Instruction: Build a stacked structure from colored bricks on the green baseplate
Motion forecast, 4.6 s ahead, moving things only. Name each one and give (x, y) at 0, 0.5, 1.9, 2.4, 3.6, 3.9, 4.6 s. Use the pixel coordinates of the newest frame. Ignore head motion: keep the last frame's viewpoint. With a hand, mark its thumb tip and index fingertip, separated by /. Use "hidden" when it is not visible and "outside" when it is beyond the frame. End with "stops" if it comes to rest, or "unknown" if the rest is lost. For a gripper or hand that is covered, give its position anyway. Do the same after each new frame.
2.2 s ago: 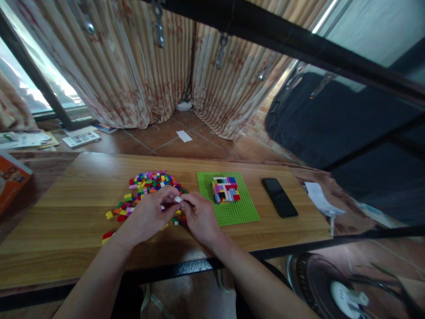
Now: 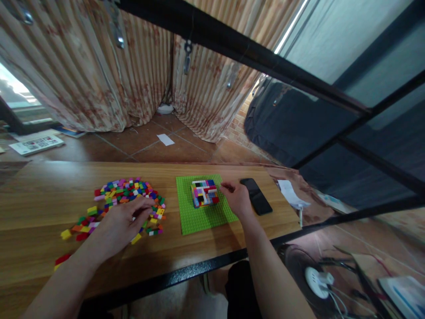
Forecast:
left hand: (155, 210)/(156, 209) (155, 211)/(157, 209) (131, 201)/(137, 199) (134, 202)/(138, 201) stops
right hand: (221, 187)/(219, 187) (213, 187)/(212, 187) (159, 215)/(156, 214) (153, 214)/(151, 216) (212, 191)/(209, 191) (209, 193)/(207, 193) (211, 190)/(210, 189)

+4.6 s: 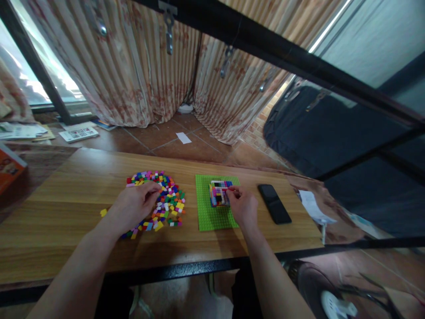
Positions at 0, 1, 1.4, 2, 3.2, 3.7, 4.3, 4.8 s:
right hand: (229, 191)/(228, 190) (228, 189)/(225, 188) (190, 207)/(185, 208) (173, 214)/(171, 215) (229, 193)/(226, 193) stops

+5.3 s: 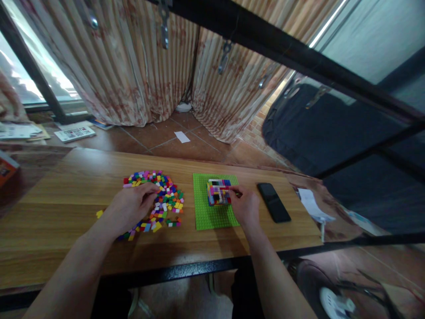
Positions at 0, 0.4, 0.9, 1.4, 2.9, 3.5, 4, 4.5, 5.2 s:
small teal brick: hidden hidden hidden hidden (182, 199) (186, 202) (199, 201) (210, 200) hidden
left hand: (157, 195)/(159, 193) (157, 196)/(159, 193) (157, 196)/(159, 194) (156, 193)/(159, 191) (176, 204)/(180, 205) (182, 203)/(186, 201) (188, 205)/(189, 196) (187, 205)/(188, 202) (185, 206)/(187, 204)
right hand: (230, 191)/(227, 189) (226, 193)/(222, 192) (226, 193)/(221, 193) (200, 204)/(194, 206) (186, 204)/(182, 197) (186, 206)/(185, 206) (185, 210)/(181, 203) (212, 199)/(210, 194) (214, 199)/(211, 196)

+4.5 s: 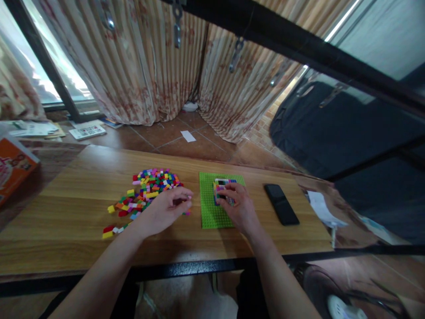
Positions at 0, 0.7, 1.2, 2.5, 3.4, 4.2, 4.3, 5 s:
left hand: (194, 203)/(195, 200) (192, 204)/(194, 202) (190, 202)/(192, 199) (145, 173)/(146, 168) (152, 197)/(155, 196) (147, 197)/(152, 194) (150, 198)/(153, 196) (153, 191)/(157, 190)
right hand: (219, 199)/(217, 193) (220, 198)/(217, 195) (220, 199)/(215, 197) (188, 214)/(183, 212) (182, 213)/(178, 214) (166, 229)/(162, 226) (167, 227)/(164, 226) (162, 234)/(161, 225)

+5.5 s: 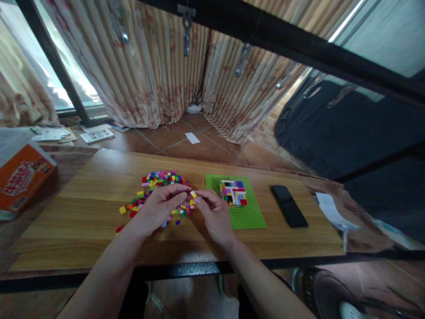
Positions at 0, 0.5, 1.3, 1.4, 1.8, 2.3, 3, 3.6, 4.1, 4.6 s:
small yellow brick: (195, 196) (195, 196) (196, 199) (195, 198) (192, 196) (210, 200) (230, 201) (229, 201) hidden hidden
left hand: (189, 195)/(193, 191) (200, 197)/(198, 194) (196, 201)/(196, 201) (193, 199)/(193, 197) (194, 198)/(193, 196) (202, 205)/(202, 200) (200, 203)/(200, 202) (201, 204)/(200, 202) (184, 189)/(183, 188) (182, 189)/(183, 189)
right hand: (195, 199)/(191, 195) (199, 196)/(195, 194) (200, 198)/(195, 201) (200, 199)/(196, 202) (197, 206)/(193, 206) (215, 202)/(210, 202) (231, 201)/(229, 202) (232, 200)/(230, 201) (223, 202)/(219, 203) (197, 213)/(193, 213)

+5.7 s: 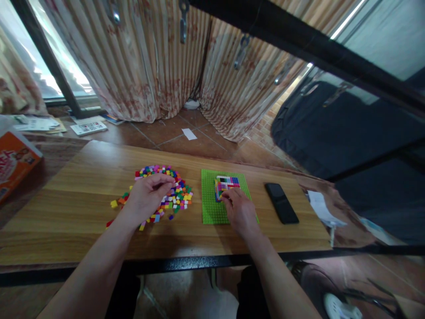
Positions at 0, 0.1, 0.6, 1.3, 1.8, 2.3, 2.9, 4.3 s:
left hand: (176, 184)/(177, 184) (176, 184)/(176, 184) (175, 186)/(176, 185) (176, 185)/(177, 185) (175, 187)/(176, 187) (176, 188)/(177, 187) (174, 187)/(175, 187) (149, 193)/(156, 190)
right hand: (224, 196)/(220, 199) (223, 197)/(220, 200) (224, 198)/(219, 200) (232, 182)/(228, 172) (235, 183)/(234, 182) (237, 197)/(233, 182) (233, 188)/(238, 181) (171, 206)/(168, 199)

